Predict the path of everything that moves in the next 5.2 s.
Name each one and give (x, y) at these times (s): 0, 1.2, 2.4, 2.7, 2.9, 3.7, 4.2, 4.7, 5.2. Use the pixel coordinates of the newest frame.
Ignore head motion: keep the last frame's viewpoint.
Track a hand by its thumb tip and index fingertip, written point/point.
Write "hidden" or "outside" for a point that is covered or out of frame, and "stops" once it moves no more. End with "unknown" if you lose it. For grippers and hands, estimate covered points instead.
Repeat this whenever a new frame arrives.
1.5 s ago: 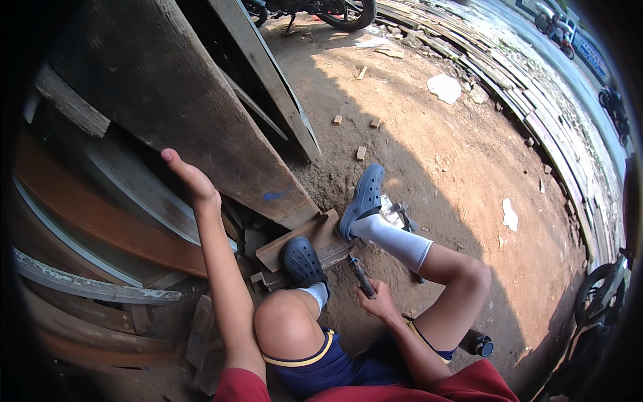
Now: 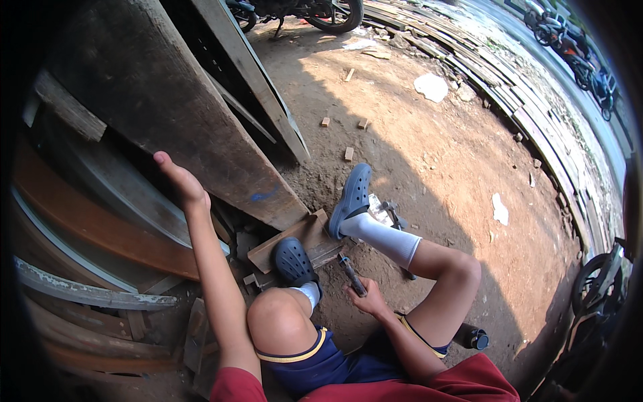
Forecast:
hand saw with black handle: (345, 261) (346, 260) (347, 262) (344, 260) (347, 261) (351, 271) (354, 275) (363, 286) (366, 293)
right hand: (346, 288)/(359, 293) (349, 287)/(361, 291) (350, 291)/(359, 291) (350, 287)/(357, 292) (352, 285)/(361, 292) (353, 299)/(364, 302) (359, 310)/(371, 308) (370, 317)/(378, 316) (372, 322)/(382, 325)

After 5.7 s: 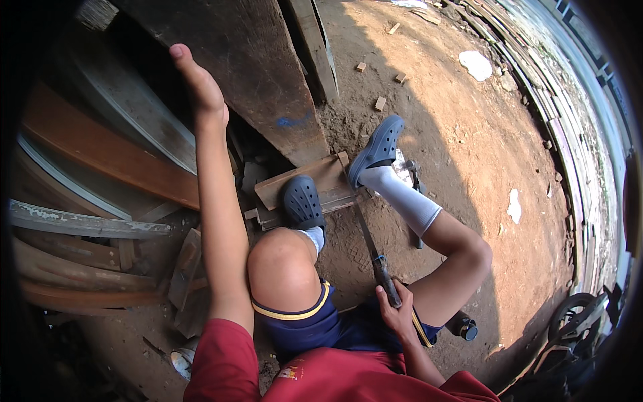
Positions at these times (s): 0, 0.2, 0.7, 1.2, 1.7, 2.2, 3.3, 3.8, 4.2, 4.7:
hand saw with black handle: (378, 259) (368, 222) (370, 239) (372, 219) (371, 243) (371, 230) (366, 226) (363, 224) (368, 223) (361, 191)
right hand: (379, 286)/(389, 296) (370, 250)/(376, 260) (373, 266)/(379, 275) (375, 247)/(378, 254) (374, 269)/(377, 276) (374, 259)/(377, 266) (371, 255)/(374, 263) (369, 251)/(374, 259) (373, 250)/(378, 258) (366, 212)/(370, 220)

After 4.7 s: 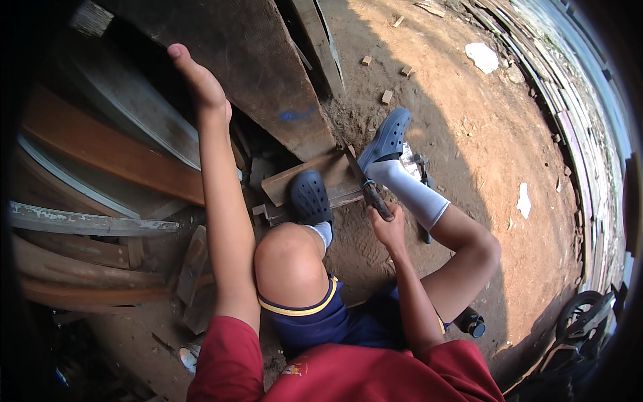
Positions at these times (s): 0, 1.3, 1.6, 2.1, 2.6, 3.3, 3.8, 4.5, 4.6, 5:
hand saw with black handle: (368, 185) (353, 154) (354, 165) (353, 170) (354, 174) (358, 191) (372, 230) (366, 208) (355, 177) (369, 208)
right hand: (373, 207)/(377, 214) (357, 168)/(367, 169) (357, 187)/(362, 193) (354, 195)/(360, 202) (352, 199)/(360, 207) (356, 219)/(364, 225) (373, 260)/(378, 267) (368, 235)/(373, 242) (358, 209)/(364, 217) (373, 235)/(375, 242)

